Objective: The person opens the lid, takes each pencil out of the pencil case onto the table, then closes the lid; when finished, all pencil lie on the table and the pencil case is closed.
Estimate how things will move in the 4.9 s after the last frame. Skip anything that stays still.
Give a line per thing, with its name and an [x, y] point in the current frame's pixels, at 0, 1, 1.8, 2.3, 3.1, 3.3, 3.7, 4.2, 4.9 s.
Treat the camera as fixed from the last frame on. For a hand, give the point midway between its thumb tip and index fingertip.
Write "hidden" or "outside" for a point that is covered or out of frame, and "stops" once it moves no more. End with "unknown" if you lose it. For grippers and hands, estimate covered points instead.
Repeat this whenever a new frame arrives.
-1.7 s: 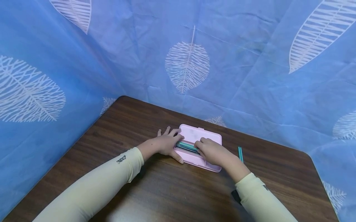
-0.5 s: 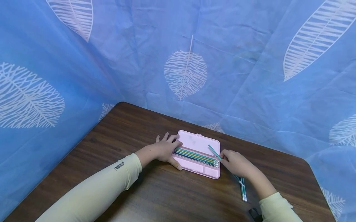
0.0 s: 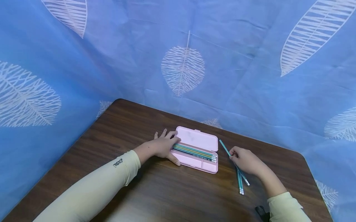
teal pencil: [234, 162] [245, 175] [241, 170] [237, 170] [228, 167] stops
right hand: [233, 157] [245, 163] [244, 161] [244, 160] [238, 154] [234, 152] [220, 151] [208, 151] [200, 152]

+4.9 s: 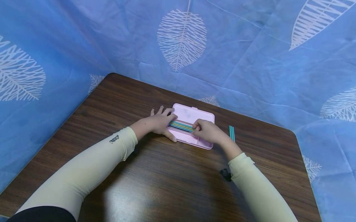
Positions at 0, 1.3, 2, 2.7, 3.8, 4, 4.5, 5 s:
dark navy pencil: [189, 131] [187, 131] [188, 131] [188, 131] [198, 130] [201, 130] [208, 135] [217, 137]
right hand: [197, 131] [191, 132] [190, 132] [190, 132] [202, 130] [204, 130] [210, 132] [219, 134]

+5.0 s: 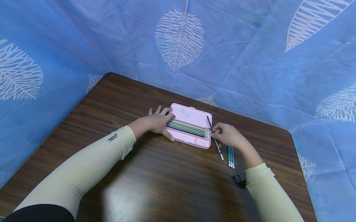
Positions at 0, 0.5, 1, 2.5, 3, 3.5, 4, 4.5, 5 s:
dark navy pencil: [215, 137] [225, 140] [233, 144] [231, 146] [231, 146] [229, 136] stops
right hand: [216, 134] [227, 136] [237, 140] [237, 141] [236, 139] [223, 133] [211, 129] [200, 127] [191, 128]

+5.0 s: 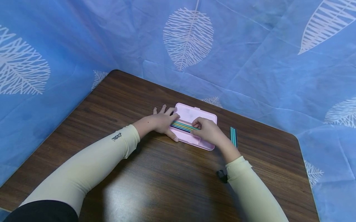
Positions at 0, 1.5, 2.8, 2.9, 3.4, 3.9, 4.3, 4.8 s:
teal pencil: hidden [191, 132] [195, 132] [196, 132] [203, 132] [212, 134] [220, 137] [233, 142]
right hand: [196, 129] [194, 133] [197, 132] [199, 132] [205, 132] [214, 135] [221, 136] [232, 139]

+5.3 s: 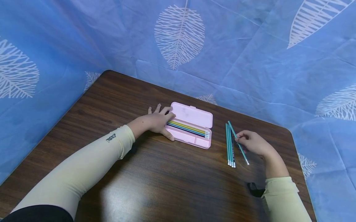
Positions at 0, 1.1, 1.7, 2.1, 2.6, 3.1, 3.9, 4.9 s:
right hand: [240, 139] [238, 143] [238, 143] [238, 140] [221, 132] [206, 129] [194, 133] [194, 133]

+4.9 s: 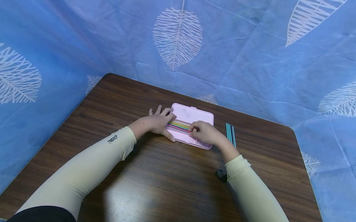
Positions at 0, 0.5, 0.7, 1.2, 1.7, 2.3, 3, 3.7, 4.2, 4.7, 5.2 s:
red pencil: [189, 133] [189, 130] [190, 130] [198, 132] [204, 134] [214, 135] [233, 140] [238, 147] [237, 147] [236, 147] [237, 155]
right hand: [194, 134] [195, 132] [197, 132] [202, 133] [208, 136] [217, 136] [236, 141] [241, 147] [241, 147] [239, 140] [219, 135]

